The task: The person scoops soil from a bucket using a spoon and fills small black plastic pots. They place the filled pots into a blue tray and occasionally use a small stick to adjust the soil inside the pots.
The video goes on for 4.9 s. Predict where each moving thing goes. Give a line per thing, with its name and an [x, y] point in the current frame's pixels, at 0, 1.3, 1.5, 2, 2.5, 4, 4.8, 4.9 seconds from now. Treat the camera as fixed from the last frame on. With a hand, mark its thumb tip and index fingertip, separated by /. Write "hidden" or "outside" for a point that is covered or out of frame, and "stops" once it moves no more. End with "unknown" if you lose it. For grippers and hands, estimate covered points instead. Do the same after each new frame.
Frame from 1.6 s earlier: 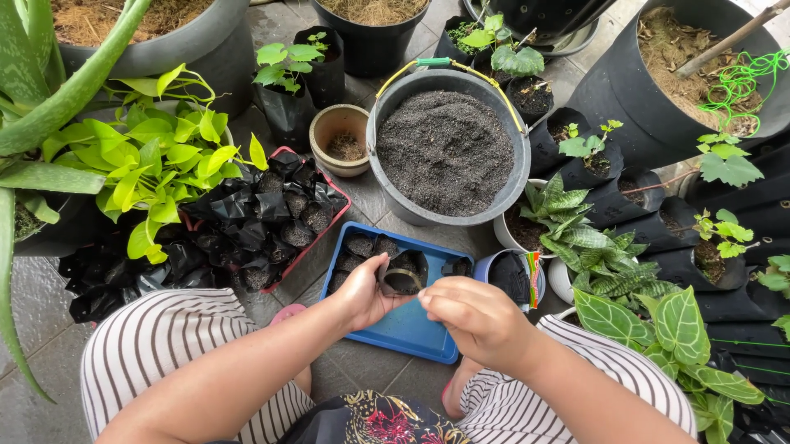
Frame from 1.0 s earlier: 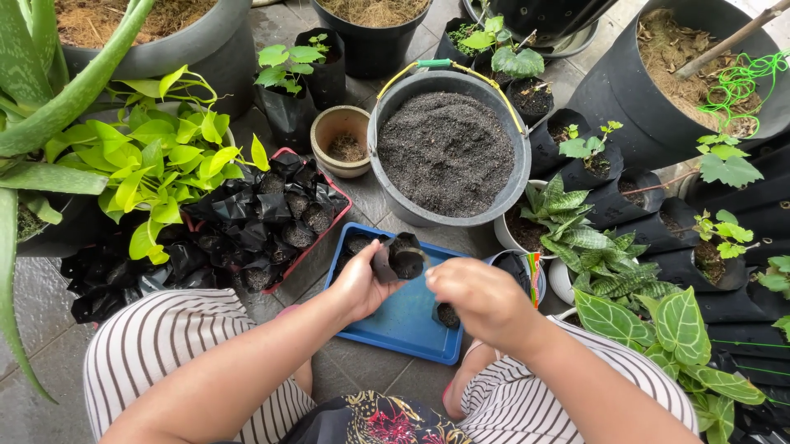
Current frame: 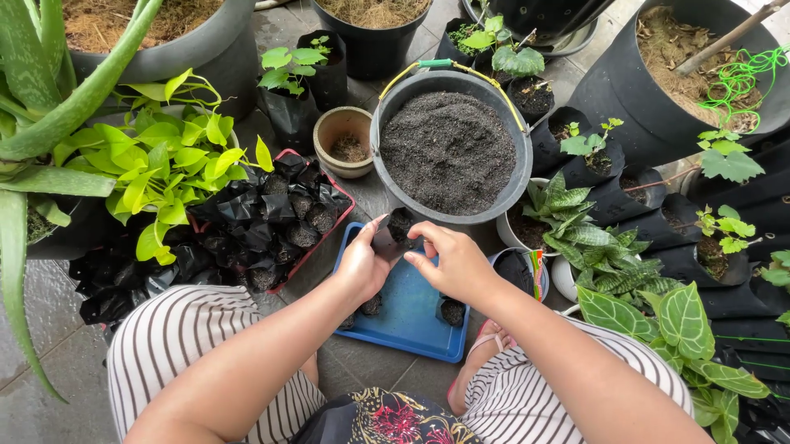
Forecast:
small black plastic seedling bag: [395, 232] [443, 244] [455, 244] [481, 235] [471, 243] [474, 260] [464, 277] [466, 292]
left hand: [370, 225]/[388, 214] [400, 181]/[421, 183] [445, 172]/[456, 170] [457, 219]/[454, 206] [436, 223]/[445, 225] [435, 235]/[437, 249] [426, 255]/[437, 239] [418, 262]/[429, 246]
right hand: [410, 257]/[408, 240] [446, 250]/[449, 256] [455, 255]/[458, 260] [478, 252]/[479, 258] [470, 254]/[473, 258] [463, 277]/[456, 276] [458, 283]/[459, 283] [462, 281]/[464, 277]

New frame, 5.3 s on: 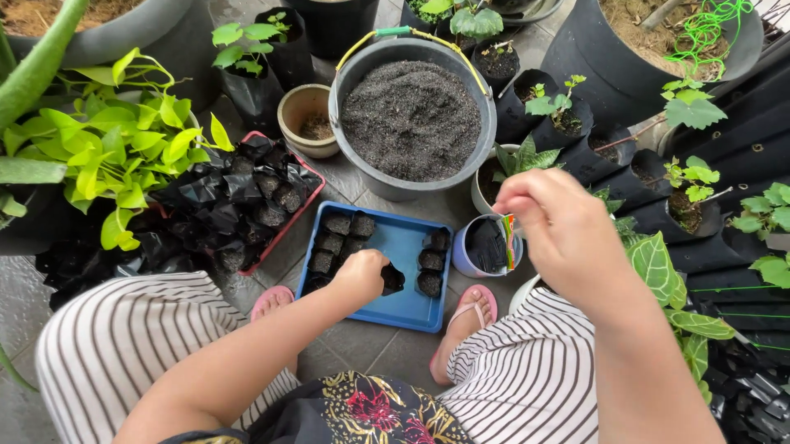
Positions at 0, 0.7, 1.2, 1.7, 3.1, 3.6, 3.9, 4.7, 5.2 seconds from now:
small black plastic seedling bag: [390, 279] [417, 303] [423, 307] stops
small black plastic seedling bag: hidden hidden hidden hidden hidden hidden [499, 202] [405, 171] [383, 166]
metal spoon: [506, 222] [593, 218] [581, 218] [574, 204] [561, 194] [565, 180] [611, 144] [450, 172] [420, 168]
left hand: [370, 273]/[382, 264] [410, 303]/[404, 295] [415, 306]/[409, 297] [409, 274]/[406, 282] [471, 254]/[476, 259] [507, 232]/[506, 232] [489, 180]/[490, 185] [380, 156]/[385, 162] [367, 148]/[371, 155]
right hand: [511, 195]/[498, 204] [627, 190]/[610, 199] [605, 196]/[589, 201] [611, 190]/[600, 192] [599, 187]/[586, 184] [611, 158]/[596, 162] [694, 120]/[657, 121] [431, 190]/[426, 159] [408, 177]/[394, 159]

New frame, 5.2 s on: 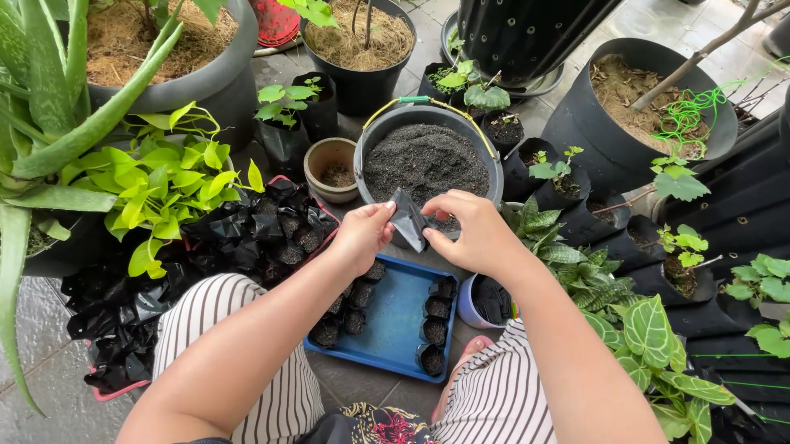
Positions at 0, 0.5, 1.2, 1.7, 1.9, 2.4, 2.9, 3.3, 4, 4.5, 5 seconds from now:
small black plastic seedling bag: [409, 220] [406, 213] [422, 214] [409, 248] [397, 255] [390, 292] [393, 327] [396, 324] [404, 269] [388, 252] [385, 247]
metal spoon: [444, 224] [443, 214] hidden hidden hidden hidden [470, 306] [476, 306] hidden hidden hidden
left hand: [394, 202]/[395, 208] [390, 199]/[392, 204] [396, 236]/[415, 237] [396, 265]/[393, 262] [387, 271]/[382, 274] [371, 318]/[375, 306] [365, 331]/[368, 331] [362, 331]/[366, 330] [391, 255]/[399, 228] [377, 228]/[397, 236] [373, 227]/[396, 234]
right hand: [433, 231]/[422, 215] [432, 221]/[422, 209] [427, 226]/[424, 205] [425, 244]/[420, 232] [408, 254]/[405, 250] [413, 293]/[406, 304] [415, 347]/[407, 343] [423, 341]/[417, 337] [408, 292]/[430, 290] [387, 270]/[389, 271] [408, 250]/[394, 248]

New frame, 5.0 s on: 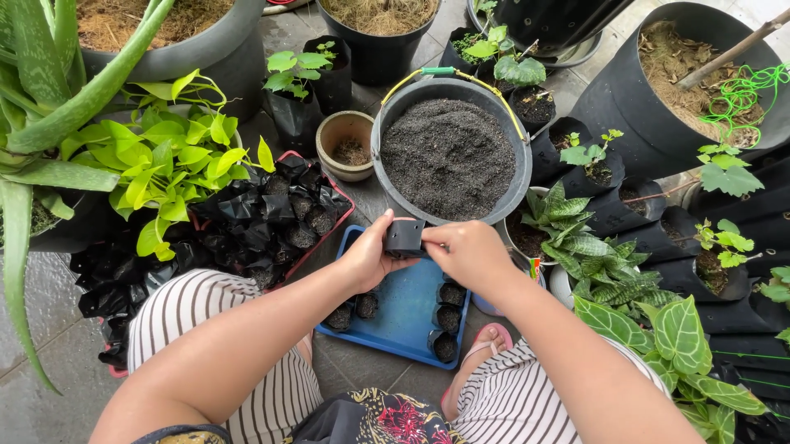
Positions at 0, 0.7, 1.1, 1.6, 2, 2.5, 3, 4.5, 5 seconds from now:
small black plastic seedling bag: [405, 237] [401, 245] [392, 240] [385, 215] [387, 207] [390, 208] [392, 204] [402, 206] [406, 233]
metal spoon: hidden hidden hidden [486, 188] [502, 188] [480, 210] [499, 212] [424, 191] [414, 215]
left hand: [392, 213]/[416, 221] [390, 205]/[418, 223] [386, 214]/[405, 223] [367, 196]/[390, 196] [369, 190]/[385, 190] [368, 192]/[388, 190] [368, 186]/[391, 181] [390, 186]/[406, 197] [386, 186]/[431, 211]
right hand: [430, 243]/[415, 240] [414, 265]/[409, 243] [404, 254]/[394, 235] [493, 177]/[484, 166] [528, 190]/[516, 182] [507, 201]/[493, 197] [532, 205]/[520, 200] [438, 209]/[424, 205] [427, 226]/[408, 227]

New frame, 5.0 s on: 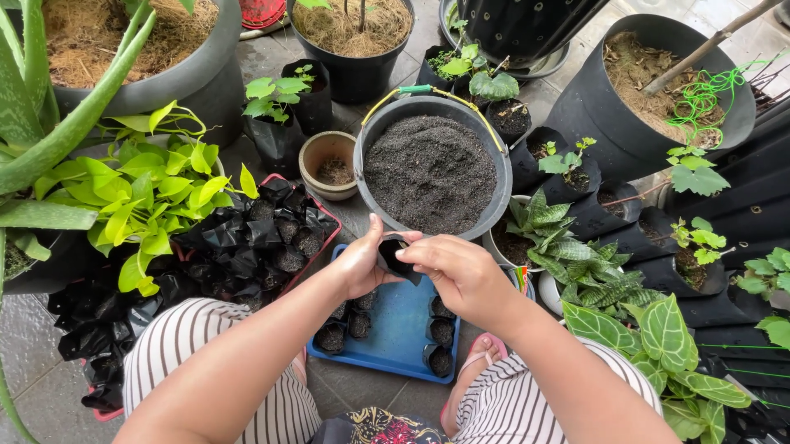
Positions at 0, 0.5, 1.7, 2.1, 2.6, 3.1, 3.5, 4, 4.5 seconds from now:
small black plastic seedling bag: [396, 257] [375, 234] [373, 236] [377, 238] [377, 237] [365, 228] [370, 232] [378, 235] [380, 244]
metal spoon: [402, 247] [445, 205] [461, 225] [486, 226] [486, 226] [465, 204] [430, 218] [393, 224] [390, 233]
left hand: [373, 212]/[420, 232] [353, 217]/[370, 229] [346, 217]/[374, 215] [350, 219]/[376, 216] [349, 220]/[375, 216] [335, 218]/[358, 212] [348, 217]/[367, 219] [362, 215]/[386, 222] [371, 219]/[400, 226]
right hand: [416, 257]/[397, 259] [474, 210]/[458, 203] [487, 214]/[480, 209] [516, 222]/[510, 217] [517, 221]/[510, 217] [503, 189]/[493, 186] [470, 192]/[458, 189] [403, 251]/[389, 248] [403, 255]/[386, 254]

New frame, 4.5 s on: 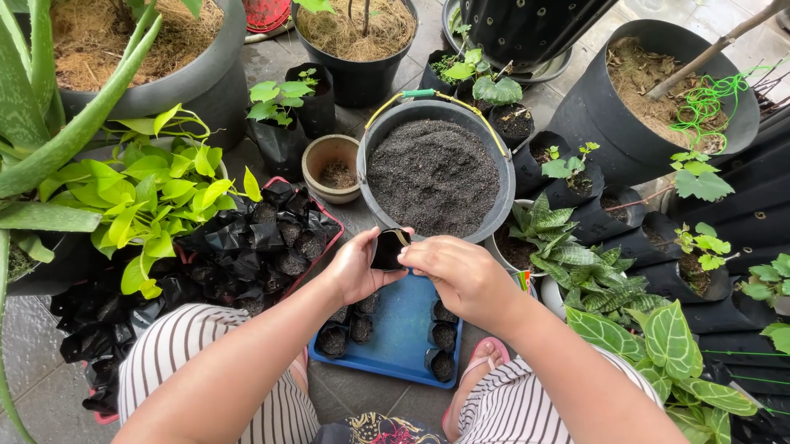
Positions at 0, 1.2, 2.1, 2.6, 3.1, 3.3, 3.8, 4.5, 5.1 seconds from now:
small black plastic seedling bag: [388, 249] [376, 236] [379, 235] [380, 236] [380, 236] [380, 237] [375, 232] [372, 234] [381, 241]
metal spoon: [402, 239] [447, 215] [477, 225] [484, 225] [486, 225] [485, 224] [480, 213] [439, 219] [393, 229]
left hand: [379, 224]/[408, 231] [348, 219]/[377, 216] [354, 220]/[380, 215] [354, 220]/[379, 216] [353, 220]/[379, 214] [354, 220]/[379, 216] [349, 219]/[372, 214] [353, 219]/[378, 213] [368, 221]/[387, 228]
right hand: [416, 262]/[398, 260] [471, 208]/[460, 208] [507, 219]/[499, 214] [518, 220]/[506, 217] [522, 221]/[509, 218] [521, 220]/[508, 217] [516, 207]/[503, 204] [485, 184]/[469, 184] [400, 253]/[384, 247]

